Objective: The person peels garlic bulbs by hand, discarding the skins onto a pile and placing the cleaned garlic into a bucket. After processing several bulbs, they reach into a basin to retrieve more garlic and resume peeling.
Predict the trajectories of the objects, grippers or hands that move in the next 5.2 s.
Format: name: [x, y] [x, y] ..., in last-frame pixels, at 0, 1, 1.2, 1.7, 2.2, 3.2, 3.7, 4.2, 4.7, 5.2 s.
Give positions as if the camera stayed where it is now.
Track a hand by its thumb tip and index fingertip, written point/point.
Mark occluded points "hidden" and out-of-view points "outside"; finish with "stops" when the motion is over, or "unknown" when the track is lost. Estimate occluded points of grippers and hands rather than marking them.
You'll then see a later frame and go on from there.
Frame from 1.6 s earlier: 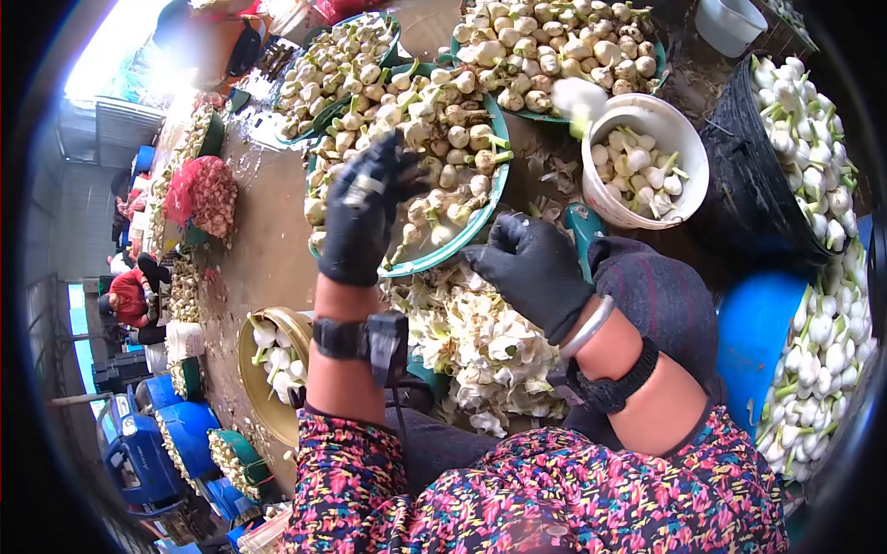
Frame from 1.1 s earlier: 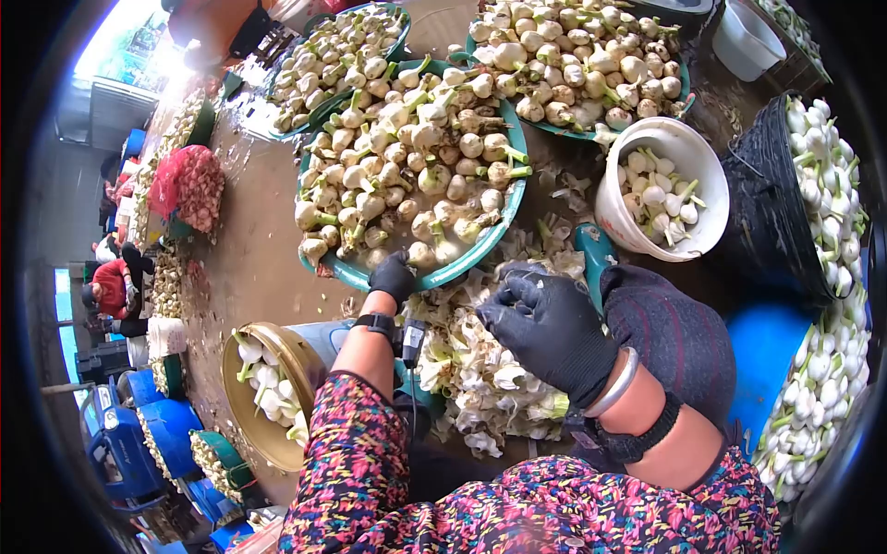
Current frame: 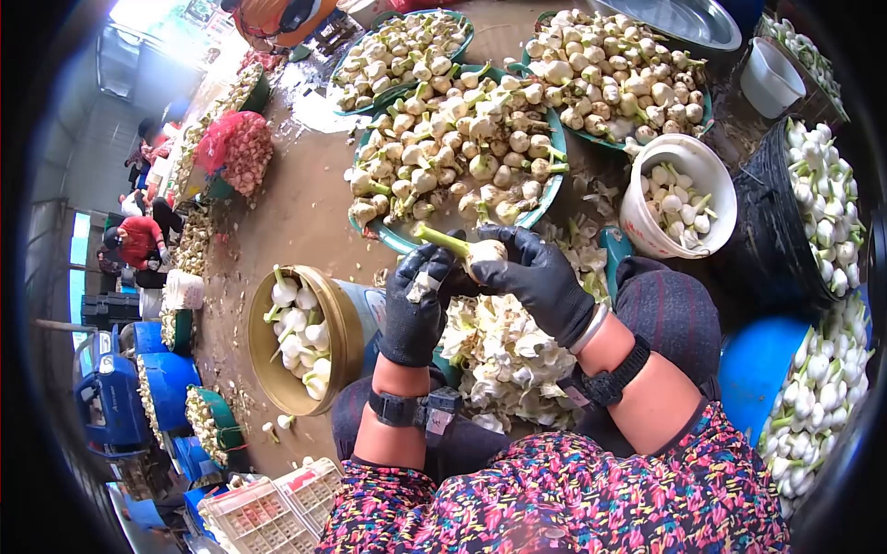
garlic bulb with long green stem: [481, 256] [481, 258] [472, 271] [484, 281] [489, 286] [454, 299] [304, 304] hidden hidden hidden
garlic bulb with thick green stem: hidden hidden hidden hidden hidden hidden hidden hidden [503, 244] [487, 266]
left hand: [452, 269]/[461, 256] [450, 270]/[463, 258] [451, 274]/[461, 267] [450, 286]/[450, 257] [458, 286]/[460, 273] [416, 296]/[417, 285] [305, 300]/[307, 282] [491, 213]/[477, 199] [487, 254]/[488, 240] [459, 280]/[462, 263]
right hand: [480, 269]/[480, 237] [480, 269]/[471, 240] [482, 261]/[474, 248] [492, 256]/[474, 270] [479, 273]/[477, 272] [474, 283]/[466, 290] [502, 363]/[504, 338] [514, 292]/[498, 265] [490, 273]/[498, 211] [483, 284]/[480, 239]

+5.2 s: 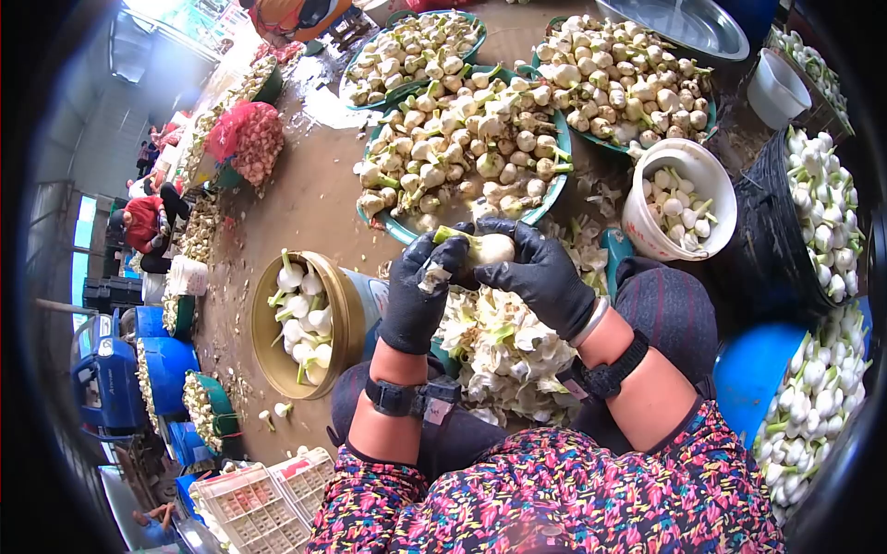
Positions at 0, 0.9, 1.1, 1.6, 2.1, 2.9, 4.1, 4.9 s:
garlic bulb with thick green stem: [489, 251] [484, 305] [488, 283] [482, 269] [471, 276] [420, 259] hidden hidden
garlic bulb with green stem: hidden [485, 218] [485, 218] [485, 218] [485, 218] [485, 218] [504, 227] [495, 247]
left hand: [462, 263]/[465, 248] [470, 278]/[472, 262] [453, 267]/[453, 240] [453, 278]/[456, 259] [438, 270]/[449, 240] [380, 268]/[384, 246] [480, 225]/[486, 220] [461, 269]/[460, 251]
right hand: [484, 266]/[483, 225] [485, 264]/[475, 293] [492, 255]/[475, 280] [473, 291]/[482, 244] [480, 254]/[470, 269] [474, 308]/[480, 297] [484, 258]/[510, 191] [490, 251]/[493, 227]

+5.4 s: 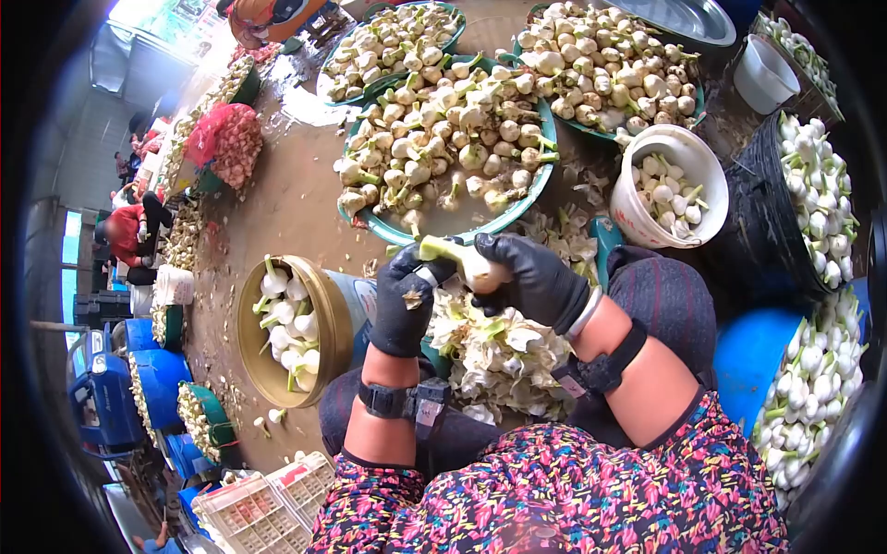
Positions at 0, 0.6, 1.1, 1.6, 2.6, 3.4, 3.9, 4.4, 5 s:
garlic bulb with green stem: [480, 267] [479, 279] [398, 254] [456, 276] [313, 269] hidden hidden hidden hidden
small garlic bulb with green stem: hidden hidden hidden hidden hidden [484, 218] [472, 262] [472, 259] [470, 269]
left hand: [439, 267]/[452, 253] [449, 282]/[451, 249] [383, 262]/[382, 245] [435, 265]/[437, 245] [326, 256]/[325, 242] [466, 219]/[471, 210] [438, 273]/[452, 260] [440, 273]/[451, 253] [448, 280]/[458, 259]
right hand: [482, 245]/[466, 249] [474, 257]/[462, 257] [489, 346]/[480, 334] [471, 282]/[470, 262] [491, 325]/[490, 313] [481, 259]/[493, 198] [475, 271]/[468, 238] [474, 269]/[468, 238] [477, 260]/[471, 239]

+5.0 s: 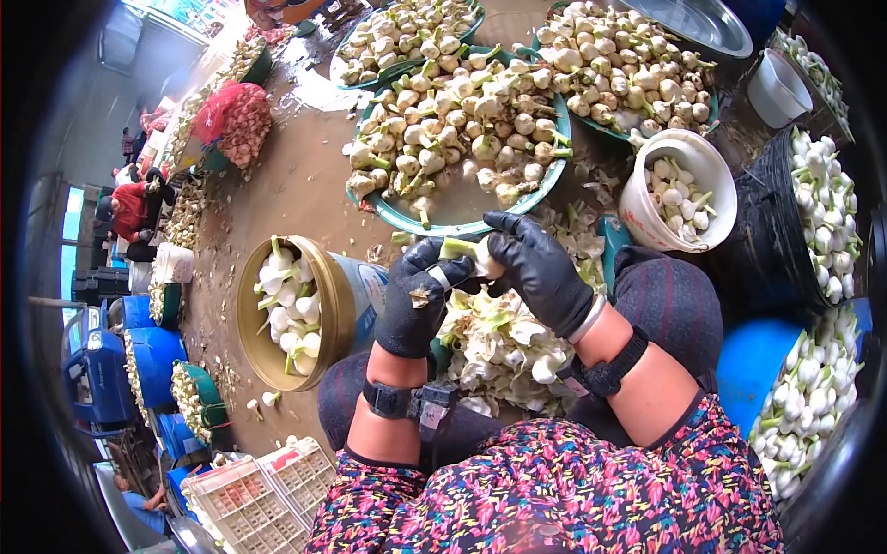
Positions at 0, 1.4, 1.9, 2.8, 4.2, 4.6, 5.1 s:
small garlic bulb with green stem: [485, 256] [489, 291] [478, 266] [575, 150] hidden hidden hidden
large garlic bulb with long stem: hidden hidden hidden hidden [519, 234] [501, 238] [509, 237]
left hand: [463, 265]/[473, 245] [459, 272]/[454, 248] [457, 272]/[465, 255] [501, 167]/[513, 138] [403, 233]/[407, 214] [458, 249]/[476, 237] [463, 249]/[470, 236]
right hand: [493, 247]/[486, 226] [485, 295]/[481, 286] [487, 284]/[474, 250] [490, 314]/[493, 300] [515, 224]/[514, 212] [490, 240]/[498, 212] [495, 244]/[503, 218]

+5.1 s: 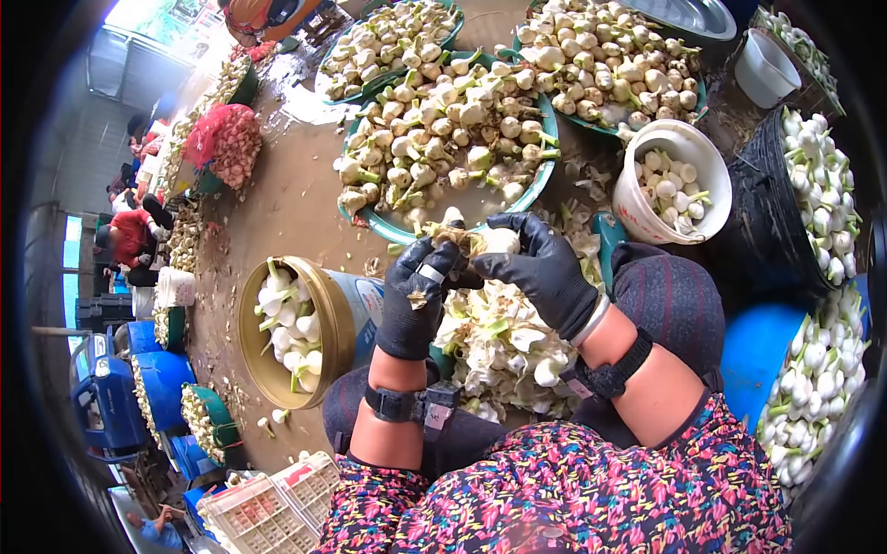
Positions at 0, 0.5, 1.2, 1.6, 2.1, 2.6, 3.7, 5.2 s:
large garlic bulb with long stem: [496, 248] [498, 253] [493, 242] [494, 246] [485, 273] [486, 265] [473, 263] [421, 246]
left hand: [451, 264]/[457, 250] [386, 243]/[386, 210] [463, 255]/[461, 223] [457, 265]/[461, 237] [454, 280]/[460, 257] [388, 250]/[402, 239] [479, 284]/[470, 245] [430, 271]/[423, 242]
right hand: [481, 257]/[489, 229] [493, 246]/[493, 229] [480, 275]/[490, 214] [494, 256]/[490, 219] [495, 255]/[478, 265] [518, 265]/[476, 225] [504, 250]/[504, 247] [483, 305]/[474, 296]

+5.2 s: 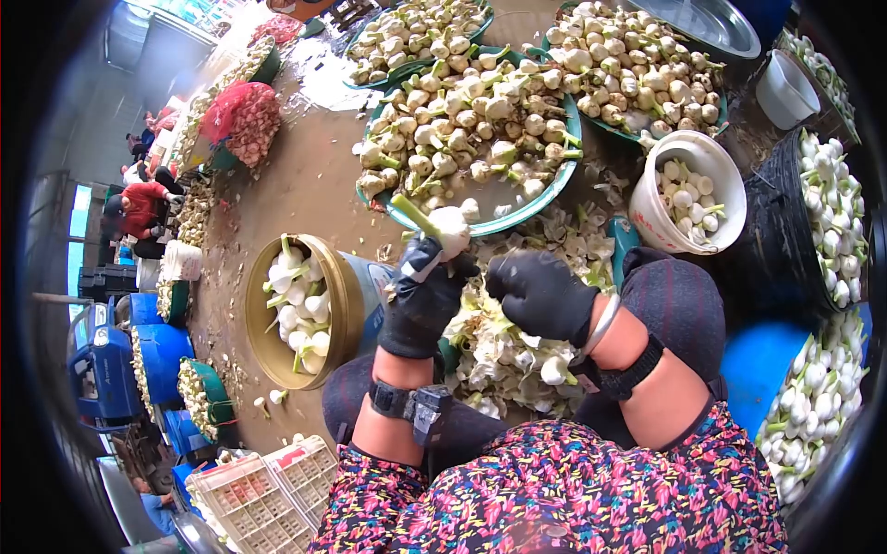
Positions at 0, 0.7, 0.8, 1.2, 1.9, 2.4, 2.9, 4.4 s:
large garlic bulb with long stem: [445, 230] [440, 263] [357, 253] hidden hidden hidden hidden hidden
garlic bulb with pale stem: [468, 211] [468, 211] [468, 211] [468, 211] [501, 226] [490, 244] [502, 237] [461, 256]
left hand: [453, 256]/[447, 227] [454, 293]/[436, 240] [349, 272]/[353, 261] [409, 227]/[408, 200] [463, 220]/[476, 209] [456, 248]/[465, 226] [467, 258]/[477, 234] [435, 250]/[443, 236]
right hand: [504, 294]/[495, 285] [488, 253]/[495, 259] [487, 280]/[492, 278] [488, 298]/[498, 291] [511, 251]/[506, 190] [490, 266]/[490, 213] [502, 249]/[502, 205] [496, 288]/[500, 280]

